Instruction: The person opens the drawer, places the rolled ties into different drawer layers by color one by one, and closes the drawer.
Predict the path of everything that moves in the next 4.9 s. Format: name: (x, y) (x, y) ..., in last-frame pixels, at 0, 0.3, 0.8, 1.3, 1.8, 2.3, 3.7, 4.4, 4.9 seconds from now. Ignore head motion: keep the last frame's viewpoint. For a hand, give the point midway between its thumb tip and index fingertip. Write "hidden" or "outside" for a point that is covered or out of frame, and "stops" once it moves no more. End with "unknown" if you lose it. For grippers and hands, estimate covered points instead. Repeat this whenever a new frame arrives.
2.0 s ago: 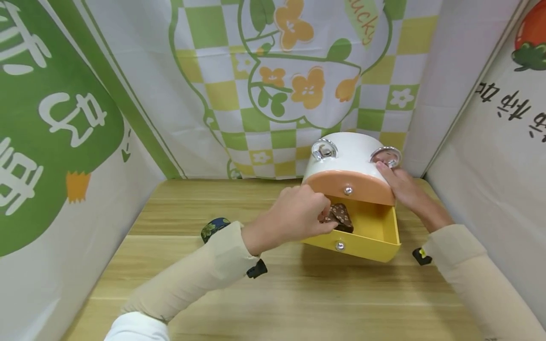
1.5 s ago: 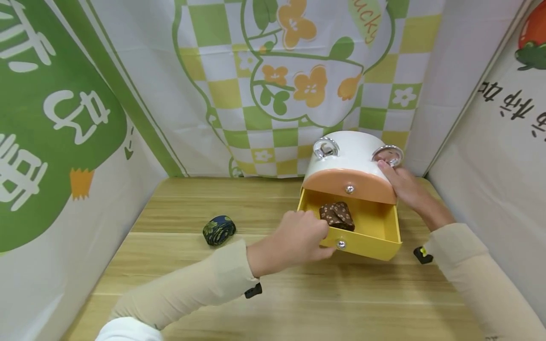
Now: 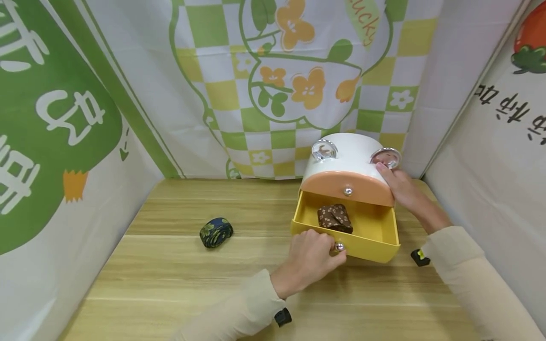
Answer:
brown patterned rolled tie: (335, 218) (335, 218) (335, 211) (335, 205) hidden hidden hidden hidden hidden
yellow drawer: (346, 232) (346, 233) (346, 226) (346, 220) (346, 214) (347, 212) stops
left hand: (325, 252) (326, 252) (327, 245) (327, 235) (329, 226) (330, 220) (328, 232) stops

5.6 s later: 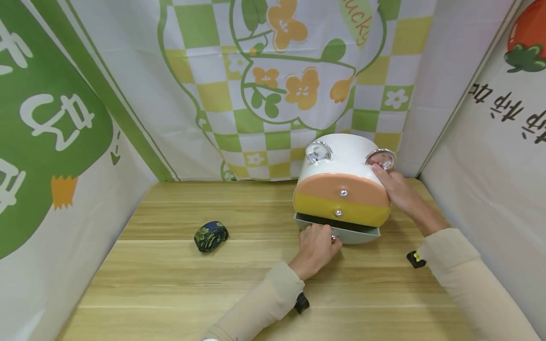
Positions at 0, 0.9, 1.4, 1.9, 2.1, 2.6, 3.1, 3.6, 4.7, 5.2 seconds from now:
gray-green drawer: (342, 233) (338, 242) (338, 246) stops
left hand: (322, 241) (321, 260) (320, 266) (321, 270) (315, 272) (271, 256) (213, 237) (194, 238) (200, 241) (203, 234)

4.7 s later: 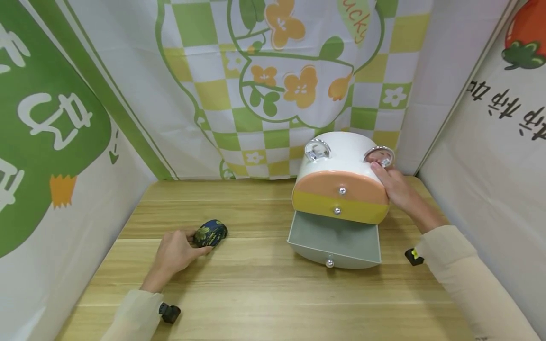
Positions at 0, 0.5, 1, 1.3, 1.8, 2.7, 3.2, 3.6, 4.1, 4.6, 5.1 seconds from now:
navy floral rolled tie: (210, 234) (214, 227) (242, 215) (265, 213) (300, 220) (330, 237) (331, 240) stops
left hand: (199, 239) (203, 233) (230, 222) (252, 219) (286, 222) (312, 238) (314, 241) (310, 234) (302, 253) (313, 270) (318, 269)

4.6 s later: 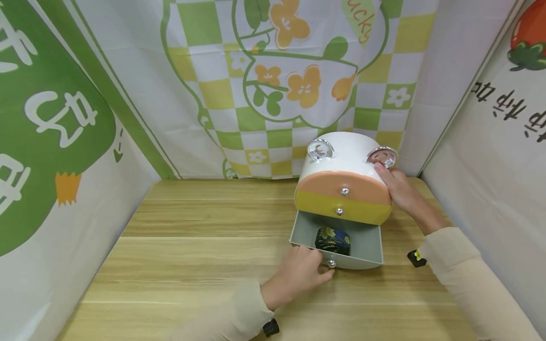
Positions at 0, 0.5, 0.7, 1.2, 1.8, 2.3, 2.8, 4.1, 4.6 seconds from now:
gray-green drawer: (337, 246) (337, 246) (337, 247) (338, 245) (337, 241) (338, 236) (340, 232) (342, 228) (343, 226)
navy floral rolled tie: (333, 241) (333, 241) (333, 241) (333, 241) (332, 233) (333, 226) (334, 222) hidden hidden
left hand: (315, 270) (320, 269) (319, 268) (319, 266) (320, 259) (321, 248) (322, 242) (323, 235) (323, 232)

